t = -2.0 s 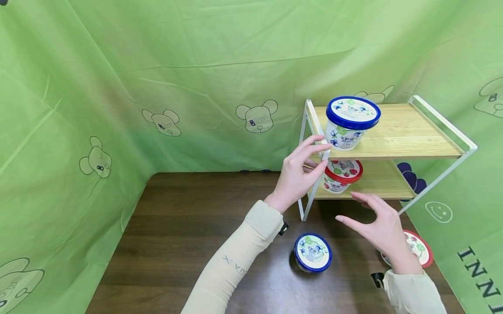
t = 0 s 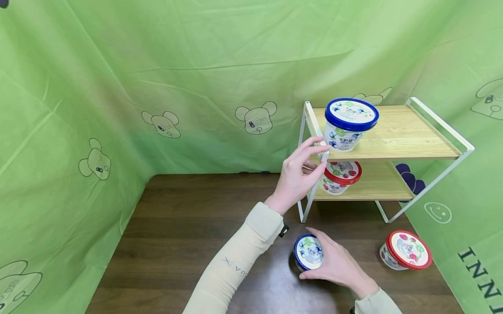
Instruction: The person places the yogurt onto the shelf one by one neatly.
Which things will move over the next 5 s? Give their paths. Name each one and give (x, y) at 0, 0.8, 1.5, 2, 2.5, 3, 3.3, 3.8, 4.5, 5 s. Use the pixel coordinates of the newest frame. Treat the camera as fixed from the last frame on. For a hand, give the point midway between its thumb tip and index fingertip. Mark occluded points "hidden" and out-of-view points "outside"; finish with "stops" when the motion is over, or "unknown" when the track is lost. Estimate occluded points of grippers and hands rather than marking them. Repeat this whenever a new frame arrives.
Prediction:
blue-lidded yogurt tub: (310, 254) (310, 254) (311, 251) (314, 242) (315, 237) (316, 233) (321, 228) (330, 224) (339, 218) (344, 215)
right hand: (309, 254) (311, 254) (312, 251) (317, 242) (317, 236) (321, 233) (326, 228) (337, 224) (347, 218) (353, 214)

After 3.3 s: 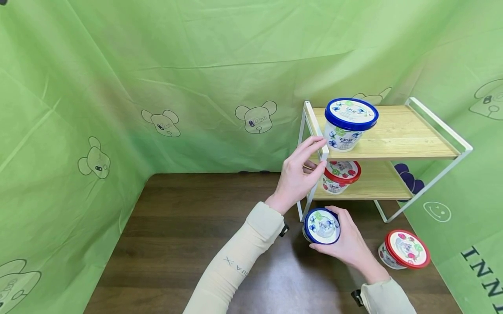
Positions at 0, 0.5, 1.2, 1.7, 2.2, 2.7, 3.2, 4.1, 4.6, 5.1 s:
blue-lidded yogurt tub: (321, 227) (329, 223) (339, 217) (343, 214) (347, 211) (356, 206) (363, 202) (375, 193) (381, 188) (392, 184)
right hand: (326, 228) (337, 223) (346, 217) (352, 213) (358, 208) (366, 204) (373, 200) (391, 191) (398, 189) (408, 184)

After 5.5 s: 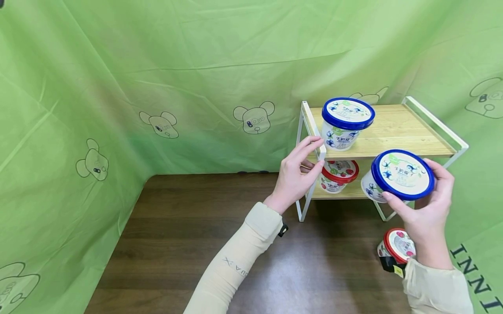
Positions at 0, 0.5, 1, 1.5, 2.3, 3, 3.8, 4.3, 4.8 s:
blue-lidded yogurt tub: (397, 179) (405, 176) (409, 171) (416, 161) (424, 150) (433, 139) (435, 129) (431, 122) (433, 120)
right hand: (415, 177) (424, 173) (430, 168) (435, 156) (444, 144) (453, 132) (454, 120) (454, 113) (455, 110)

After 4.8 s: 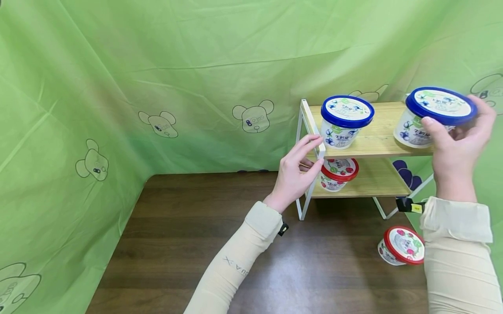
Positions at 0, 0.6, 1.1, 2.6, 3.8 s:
blue-lidded yogurt tub: (433, 118) (427, 118) (421, 118) stops
right hand: (455, 107) (450, 107) (444, 108) (452, 103) (465, 113)

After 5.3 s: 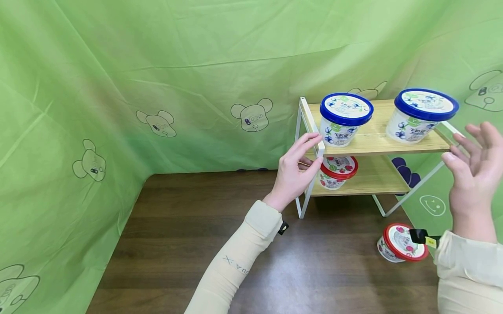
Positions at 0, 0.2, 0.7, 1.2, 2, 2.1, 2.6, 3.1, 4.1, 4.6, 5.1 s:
right hand: (474, 140) (473, 144) (469, 153) (467, 163) (447, 180) (446, 183) (440, 192) (438, 199) (421, 213) (415, 221) (407, 228)

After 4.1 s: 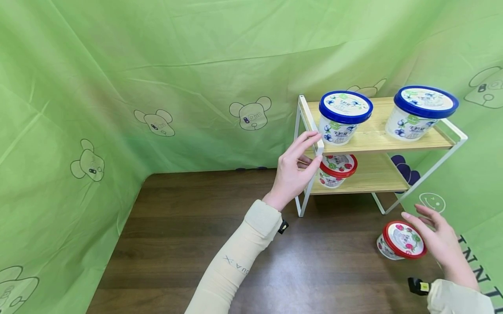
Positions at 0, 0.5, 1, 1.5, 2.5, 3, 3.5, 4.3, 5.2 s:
red-lidded yogurt tub: (402, 241) (402, 241) (402, 241) (402, 241) (399, 240) (398, 236) (397, 228) (395, 224) (399, 212)
right hand: (421, 211) (415, 219) (406, 226) (408, 231) (411, 239) (411, 234) (409, 226) (407, 221) (411, 208)

